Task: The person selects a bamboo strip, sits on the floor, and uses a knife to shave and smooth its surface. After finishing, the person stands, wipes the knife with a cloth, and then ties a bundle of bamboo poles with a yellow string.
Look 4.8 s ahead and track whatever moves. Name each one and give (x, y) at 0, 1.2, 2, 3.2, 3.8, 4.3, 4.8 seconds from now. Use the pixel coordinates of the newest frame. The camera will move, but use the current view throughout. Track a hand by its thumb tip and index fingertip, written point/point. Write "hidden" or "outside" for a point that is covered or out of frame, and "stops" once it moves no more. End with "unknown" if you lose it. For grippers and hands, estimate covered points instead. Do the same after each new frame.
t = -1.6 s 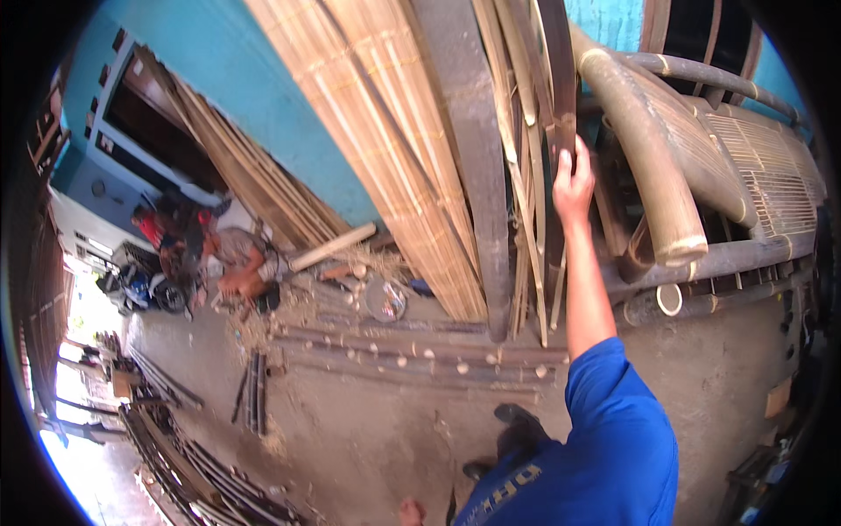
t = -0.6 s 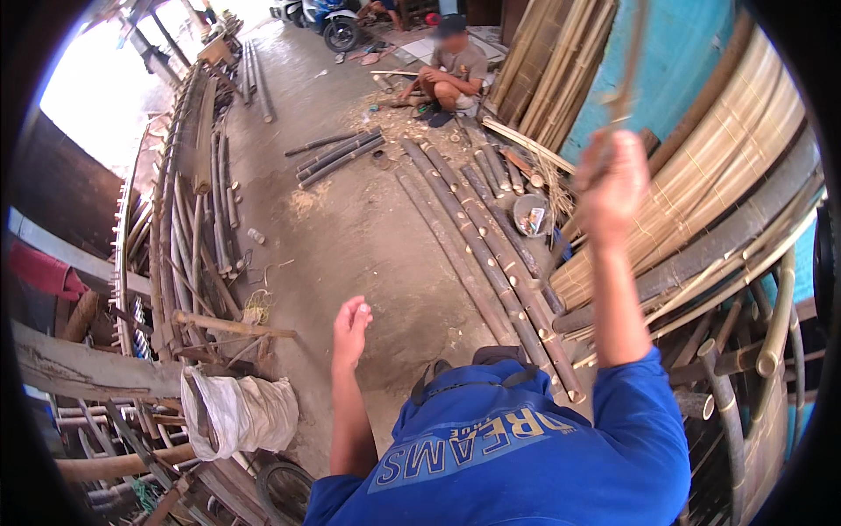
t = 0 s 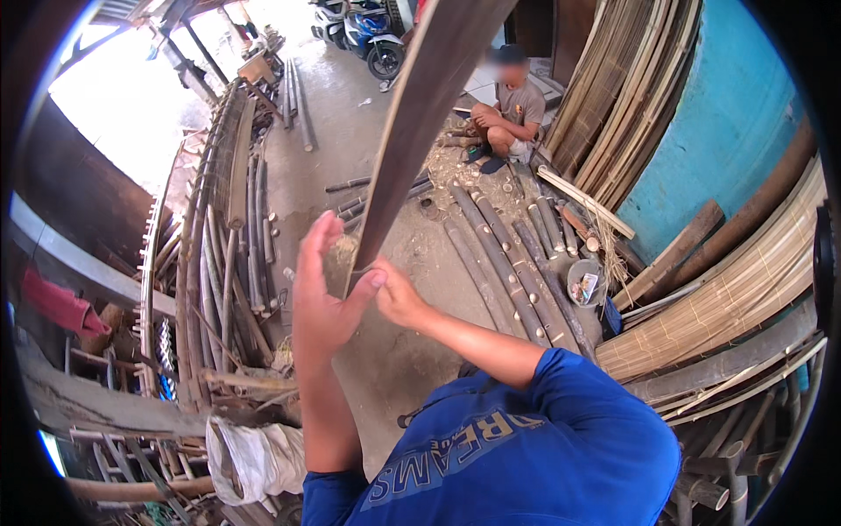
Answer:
long split bamboo strip: (394, 178) (249, 194) (186, 259) (193, 258) (220, 229) (229, 244) (239, 272)
long steel knife: hidden hidden hidden hidden hidden (423, 172) (456, 183)
left hand: (378, 266)/(329, 216) (219, 183)/(223, 186) (166, 255)/(171, 261) (193, 249)/(198, 253) (204, 227)/(210, 233) (201, 245)/(206, 249) (202, 270)/(207, 275)
right hand: (365, 271)/(360, 267) (472, 229)/(478, 230) (434, 217)/(444, 216) (380, 172)/(381, 175) (378, 197)/(385, 198) (427, 192)/(431, 187) (462, 176)/(456, 169)

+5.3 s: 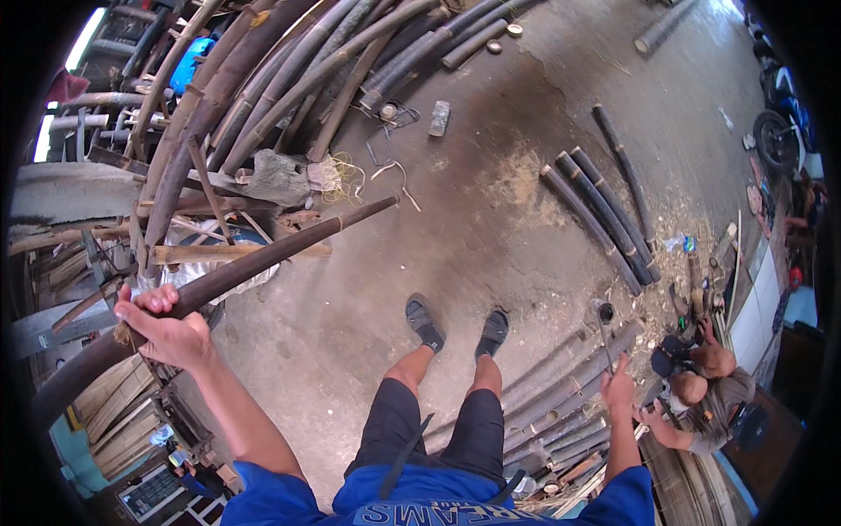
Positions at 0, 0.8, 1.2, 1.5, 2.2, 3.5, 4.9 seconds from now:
long split bamboo strip: (217, 283) (263, 190) (280, 200) (280, 220) (263, 199) (273, 228) (262, 233)
long steel knife: (607, 350) (354, 225) (352, 196) (346, 204) (392, 218) (330, 229) (315, 221)
left hand: (118, 310)/(127, 285) (211, 207)/(222, 183) (211, 212)/(218, 195) (207, 240)/(213, 228) (169, 197)/(175, 198) (161, 249)/(176, 245) (176, 236)/(171, 229)
right hand: (606, 378)/(622, 357) (349, 240)/(354, 224) (352, 223)/(357, 217) (347, 232)/(350, 225) (393, 221)/(397, 225) (345, 245)/(347, 240) (329, 246)/(333, 241)

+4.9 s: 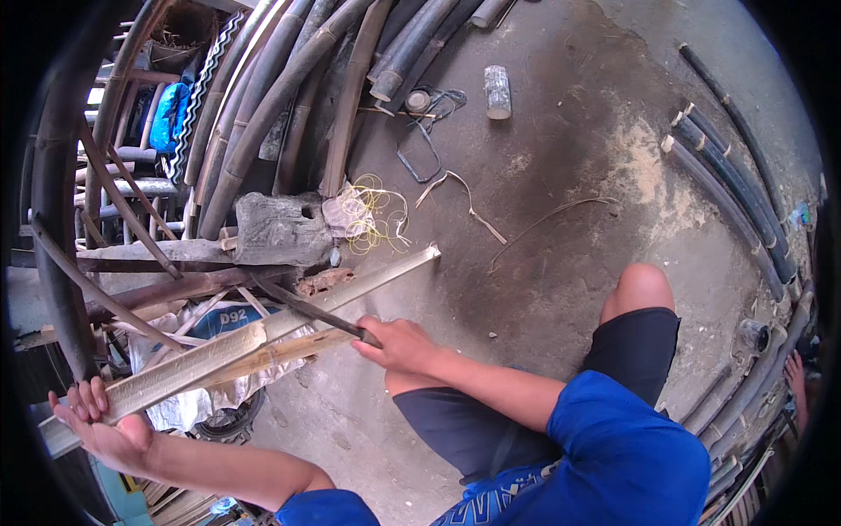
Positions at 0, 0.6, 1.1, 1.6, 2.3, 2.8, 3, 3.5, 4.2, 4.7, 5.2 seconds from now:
long split bamboo strip: (217, 355) (233, 354) (235, 355) (243, 357) (246, 365) (242, 362) (241, 365) (235, 375) (229, 361) (236, 356) (238, 361)
long steel knife: (315, 312) (384, 295) (453, 267) (452, 274) (451, 279) (437, 272) (443, 272) (398, 284) (442, 275) (460, 273) (443, 282)
left hand: (58, 403)/(56, 386) (62, 408)/(60, 392) (63, 412)/(61, 397) (78, 431)/(94, 452) (90, 454)/(108, 464) (82, 444)/(104, 451) (85, 447)/(105, 453) (82, 440)/(97, 442) (76, 411)/(92, 419) (80, 406)/(94, 414) (91, 417)/(99, 416)
right hand: (357, 348)/(365, 334) (405, 317)/(413, 311) (463, 285)/(472, 283) (457, 288)/(465, 283) (456, 293)/(460, 288) (458, 294)/(465, 290) (464, 292)/(473, 289) (421, 305)/(428, 298) (446, 285)/(454, 280) (470, 293)/(480, 290) (450, 298)/(458, 293)

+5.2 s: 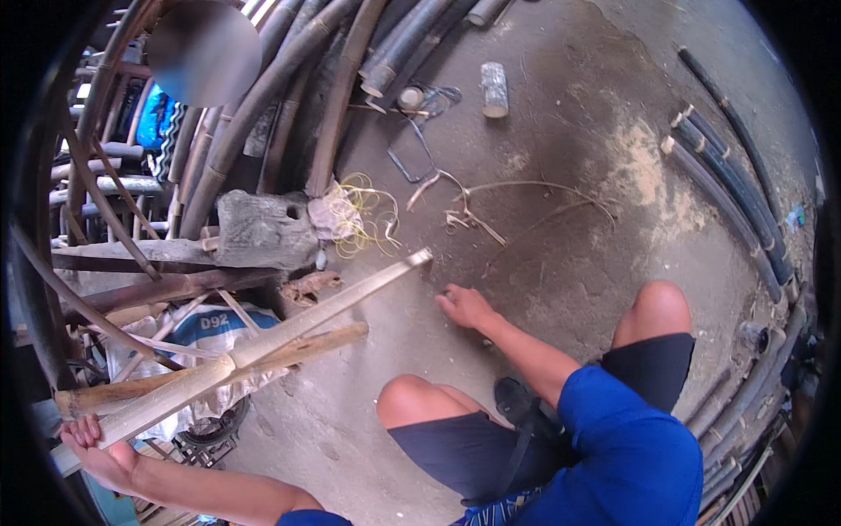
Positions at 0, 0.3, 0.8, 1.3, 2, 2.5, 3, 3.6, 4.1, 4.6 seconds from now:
long split bamboo strip: (214, 371) (215, 366) (211, 364) (210, 363) (212, 359) (206, 361) hidden (593, 131) (541, 214) (556, 216)
long steel knife: (435, 288) (435, 290) (434, 288) (446, 295) (458, 307) (470, 302) (403, 135) (598, 182) (580, 180) (616, 174)
left hand: (64, 426)/(71, 425) (64, 417)/(69, 415) (59, 413)/(67, 414) (62, 408)/(71, 411) (59, 406)/(70, 410) (58, 409)/(65, 402) unknown
right hand: (442, 305)/(450, 299) (439, 305)/(446, 300) (443, 306)/(450, 301) (446, 309)/(453, 304) (457, 314)/(465, 309) (466, 303)/(474, 307) (376, 283)/(388, 228) (548, 230)/(545, 233) (547, 187)/(550, 186) (645, 245)/(647, 210)

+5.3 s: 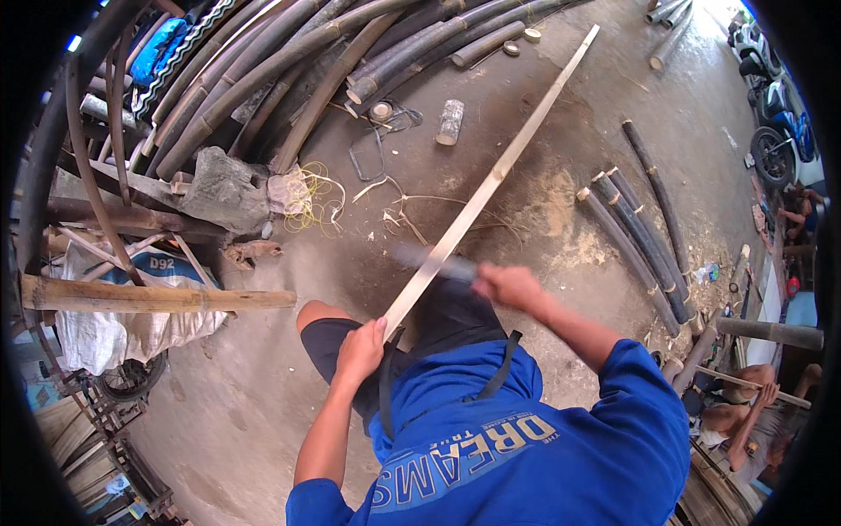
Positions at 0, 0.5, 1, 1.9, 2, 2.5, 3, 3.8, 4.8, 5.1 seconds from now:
long split bamboo strip: (467, 217) (460, 219) (458, 226) (447, 218) (449, 217) (447, 218) (449, 224) (443, 236) stops
long steel knife: (444, 267) (502, 201) (492, 203) (467, 207) (413, 292) (488, 183) (568, 141) (482, 211) (445, 259) (574, 151)
left hand: (380, 319)/(379, 336) (361, 338)/(356, 352) (365, 345)/(359, 358) (329, 366)/(325, 379) (331, 361)/(326, 375) (318, 381)/(317, 391) (311, 405)/(303, 404) (389, 324)/(377, 337) (363, 333)/(356, 321) (365, 339)/(355, 330)
right hand: (477, 285)/(488, 274) (518, 222)/(529, 220) (505, 229)/(516, 228) (486, 243)/(500, 242) (467, 277)/(481, 269) (495, 225)/(506, 220) (564, 165)/(572, 174) (490, 247)/(498, 243) (484, 262)/(492, 252) (564, 181)/(572, 187)

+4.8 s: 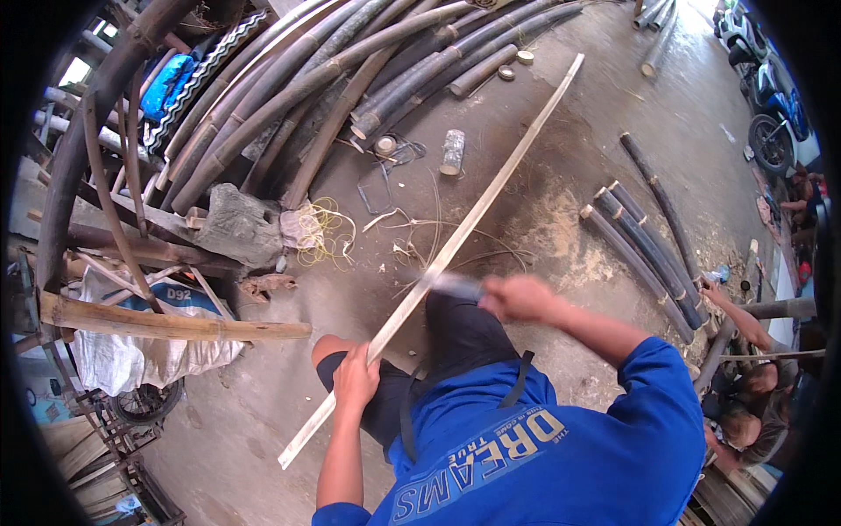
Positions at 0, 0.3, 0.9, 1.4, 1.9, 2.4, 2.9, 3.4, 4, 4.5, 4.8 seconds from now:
long split bamboo strip: (444, 258) (447, 259) (453, 249) (459, 252) (448, 262) (461, 246) (461, 258) (453, 288) (448, 289) (440, 285) (438, 293)
long steel knife: (453, 285) (573, 170) (422, 319) (492, 217) (550, 159) (489, 243) (506, 219) (495, 238) (512, 227) (460, 280) (473, 236)
left hand: (375, 359)/(368, 348) (377, 364)/(368, 356) (400, 342)/(391, 338) (391, 363)/(388, 358) (368, 402)/(362, 411) (401, 351)/(394, 370) (360, 428)/(360, 445) (411, 344)/(411, 352) (387, 372)/(386, 384) (363, 400)/(361, 412) (359, 411)/(356, 422)
right hand: (491, 286)/(499, 276) (566, 200)/(575, 205) (466, 331)/(471, 316) (504, 256)/(511, 252) (550, 188)/(560, 193) (496, 272)/(502, 263) (513, 247)/(520, 241) (505, 261)/(516, 260) (526, 252)/(534, 250) (488, 286)/(499, 282) (489, 264)/(501, 263)

